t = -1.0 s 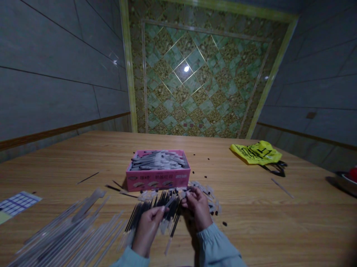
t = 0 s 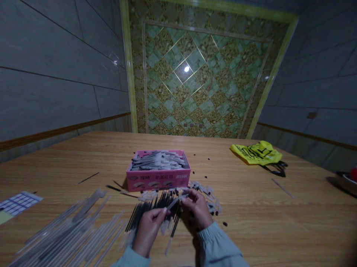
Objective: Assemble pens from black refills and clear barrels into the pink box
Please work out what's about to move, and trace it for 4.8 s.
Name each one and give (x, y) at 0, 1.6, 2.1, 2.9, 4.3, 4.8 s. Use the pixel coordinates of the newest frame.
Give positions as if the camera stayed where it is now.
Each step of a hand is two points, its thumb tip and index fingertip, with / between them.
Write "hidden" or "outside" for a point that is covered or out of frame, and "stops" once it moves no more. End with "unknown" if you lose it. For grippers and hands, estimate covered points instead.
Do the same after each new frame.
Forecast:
clear pen barrel with black refill: (171, 206) (173, 206) (173, 209) (175, 210) (177, 161) (172, 164)
left hand: (168, 208)/(170, 211) (169, 208)/(170, 219) (169, 212)/(169, 224) (169, 214)/(170, 212) (158, 204)/(160, 198) (158, 206)/(162, 204)
right hand: (180, 200)/(183, 195) (180, 200)/(180, 197) (182, 204)/(179, 203) (183, 195)/(190, 209) (187, 158)/(186, 160) (178, 169)/(177, 165)

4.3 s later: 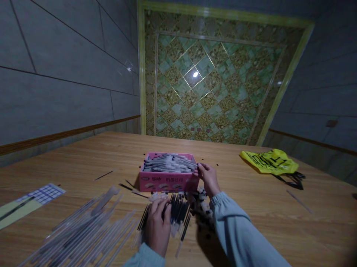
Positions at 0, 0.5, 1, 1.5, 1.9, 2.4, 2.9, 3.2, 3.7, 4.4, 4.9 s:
clear pen barrel: hidden hidden hidden hidden (132, 215) (139, 206) (150, 202) (153, 205) (158, 207) (149, 200) (157, 203)
black pen refill: (183, 236) (183, 236) (183, 236) (183, 236) (183, 236) (180, 247) (178, 248) (188, 240) stops
left hand: (169, 206)/(171, 200) (169, 208)/(172, 206) (137, 216)/(139, 205) (123, 230)/(131, 223) (133, 219)/(133, 223) (141, 208)/(142, 202) (150, 206)/(151, 195) (152, 206)/(152, 198) (156, 207)/(157, 201) (148, 206)/(150, 196) (156, 208)/(157, 199)
right hand: (197, 162)/(196, 164) (188, 172)/(187, 169) (187, 209)/(183, 206) (187, 209)/(183, 207) (183, 235)/(179, 232) (183, 243)/(179, 245) (182, 244)/(177, 243) (188, 218)/(184, 217) (199, 214)/(196, 211) (203, 201)/(200, 200) (196, 214)/(197, 213)

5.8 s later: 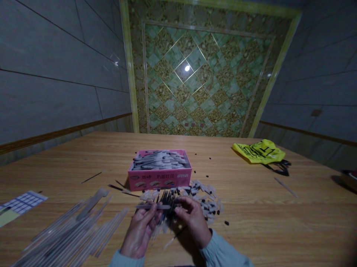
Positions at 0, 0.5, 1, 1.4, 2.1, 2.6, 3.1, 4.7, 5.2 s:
clear pen barrel: (155, 207) (156, 208) (156, 208) (156, 208) (157, 210) (155, 209) (155, 210) (158, 198) (156, 206)
left hand: (157, 208)/(156, 204) (158, 207)/(157, 204) (158, 207)/(156, 205) (160, 208)/(156, 205) (167, 208)/(159, 207) (164, 207)/(157, 206) (164, 207)/(157, 206) (156, 204)/(157, 207) (159, 204)/(160, 211)
right hand: (174, 210)/(175, 202) (173, 211)/(174, 207) (174, 211)/(174, 208) (175, 212)/(175, 209) (178, 205)/(181, 220) (174, 209)/(177, 221) (174, 209)/(177, 220) (195, 208)/(192, 204) (189, 198)/(186, 187)

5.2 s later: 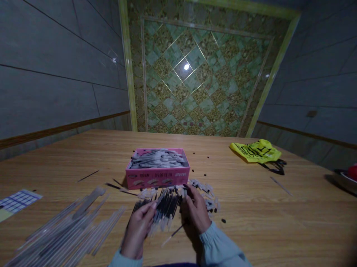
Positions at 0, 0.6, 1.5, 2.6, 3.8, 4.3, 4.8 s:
clear pen barrel: (154, 205) (170, 206) (170, 211) (176, 171) (170, 164) hidden hidden
clear pen barrel: hidden hidden hidden hidden hidden (129, 200) (140, 203)
small black end plug: (185, 186) (183, 193) (180, 203) hidden hidden hidden hidden
left hand: (157, 203)/(158, 209) (165, 209)/(165, 216) (167, 212)/(167, 222) (156, 204)/(156, 190) (121, 218)/(124, 209) (128, 207)/(133, 200) (144, 199)/(141, 193)
right hand: (186, 196)/(184, 186) (184, 194)/(184, 192) (179, 201)/(177, 207) (190, 170)/(188, 170) (184, 182)/(182, 177) (189, 201)/(183, 198) (182, 207)/(184, 207)

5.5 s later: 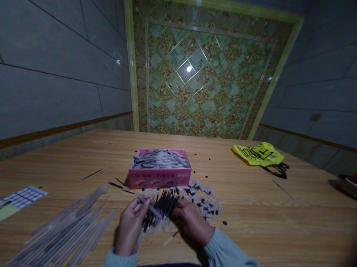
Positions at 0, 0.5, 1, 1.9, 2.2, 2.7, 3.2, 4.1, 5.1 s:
clear pen barrel: (148, 205) (148, 205) (147, 205) (154, 207) (151, 204) (149, 201) (155, 206) stops
black pen refill: (175, 234) (173, 238) (185, 206) (179, 215) hidden hidden hidden hidden hidden
left hand: (152, 200)/(150, 199) (151, 199)/(150, 199) (147, 203)/(147, 200) (156, 205)/(156, 205) (150, 205)/(151, 201) (147, 205)/(148, 200) (157, 204)/(153, 204) (162, 205)/(153, 205) (163, 205)/(154, 205)
right hand: (178, 220)/(175, 221) (173, 234)/(172, 234) (184, 210)/(180, 207) (180, 216)/(176, 217) (186, 200)/(184, 194) (188, 217)/(183, 219) (178, 211)/(177, 208) (178, 217)/(174, 215) (175, 211)/(176, 219)

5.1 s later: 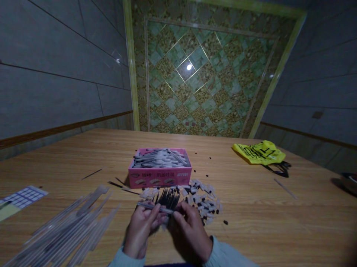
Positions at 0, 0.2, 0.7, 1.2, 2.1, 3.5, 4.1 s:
small pen tip cone: (174, 213) (173, 213) (172, 214) (173, 215) (165, 216) stops
right hand: (175, 211)/(176, 219) (175, 212)/(176, 219) (175, 211)/(177, 222) (174, 212)/(176, 226) (189, 204)/(185, 196) (207, 202)/(204, 202) (195, 211)/(192, 208)

